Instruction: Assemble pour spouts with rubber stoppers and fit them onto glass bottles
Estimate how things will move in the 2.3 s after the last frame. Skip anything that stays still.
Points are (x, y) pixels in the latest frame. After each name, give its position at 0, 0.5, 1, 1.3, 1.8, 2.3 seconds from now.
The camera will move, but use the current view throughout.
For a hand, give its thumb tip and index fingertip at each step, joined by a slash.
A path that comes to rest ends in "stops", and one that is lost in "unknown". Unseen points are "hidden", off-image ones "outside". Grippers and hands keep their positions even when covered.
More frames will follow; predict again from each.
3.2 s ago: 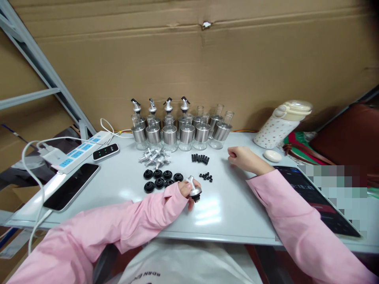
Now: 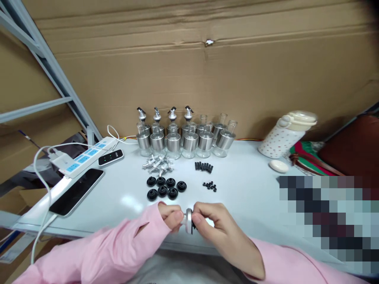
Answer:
silver pour spout: (188, 221) (193, 262) (152, 179) (143, 163) hidden hidden
black round rubber stopper: (194, 222) (204, 263) (216, 220) (210, 219) (195, 201) (182, 204)
left hand: (185, 211)/(173, 231) (191, 243)/(169, 274) unknown
right hand: (188, 214)/(203, 233) (207, 270)/(212, 275) (236, 226)/(220, 219) (230, 222)/(208, 215) (206, 221)/(191, 218) (194, 216)/(187, 215)

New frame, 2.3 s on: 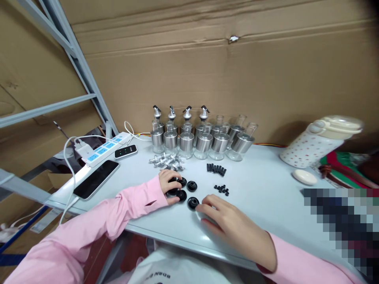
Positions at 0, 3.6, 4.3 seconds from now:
black round rubber stopper: (193, 203) (189, 191) (189, 191)
glass bottle with steel sleeve: (203, 128) (217, 100) (209, 209)
silver pour spout with stopper: (204, 113) (236, 41) (206, 158)
black spout flip lid: (205, 108) (249, 10) (204, 144)
left hand: (180, 200)/(181, 190) (220, 270)/(228, 220) (198, 251)/(219, 231)
right hand: (205, 217)/(197, 215) (245, 31)/(237, 44) (210, 144)/(202, 151)

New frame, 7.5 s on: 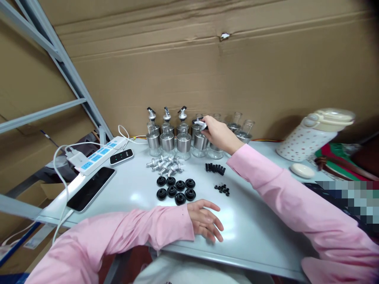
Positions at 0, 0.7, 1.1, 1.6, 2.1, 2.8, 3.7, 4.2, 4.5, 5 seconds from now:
silver pour spout with stopper: (201, 125) (204, 203) (200, 214) (200, 210) (199, 209) (201, 211) (200, 210) (199, 208) (199, 207) (202, 214)
black spout flip lid: (207, 170) (200, 193) (207, 205) (230, 177) (230, 177) (224, 173) stops
right hand: (202, 131)/(200, 123) (203, 224)/(213, 209) (205, 209)/(206, 204) (229, 168)/(235, 179) (231, 182)/(232, 178) (225, 177)/(222, 171) (229, 174)/(221, 166) (228, 172)/(221, 167) (210, 189)/(203, 193) (205, 200)/(205, 208)

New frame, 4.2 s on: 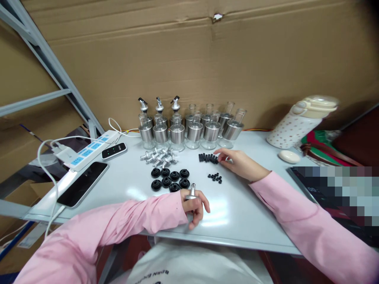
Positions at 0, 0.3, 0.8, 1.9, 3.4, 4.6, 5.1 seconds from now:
silver pour spout with stopper: (192, 195) (192, 195) (195, 201) (197, 204) (195, 193) stops
left hand: (199, 199)/(207, 211) (196, 198)/(207, 212) (206, 213)/(208, 218) (211, 220)/(205, 219) (197, 192)/(208, 209) stops
right hand: (220, 160)/(214, 156) (203, 177)/(197, 181) (198, 187)/(199, 195) (198, 187)/(213, 199) (218, 168)/(223, 168) (224, 171)/(220, 172) (225, 172)/(220, 175)

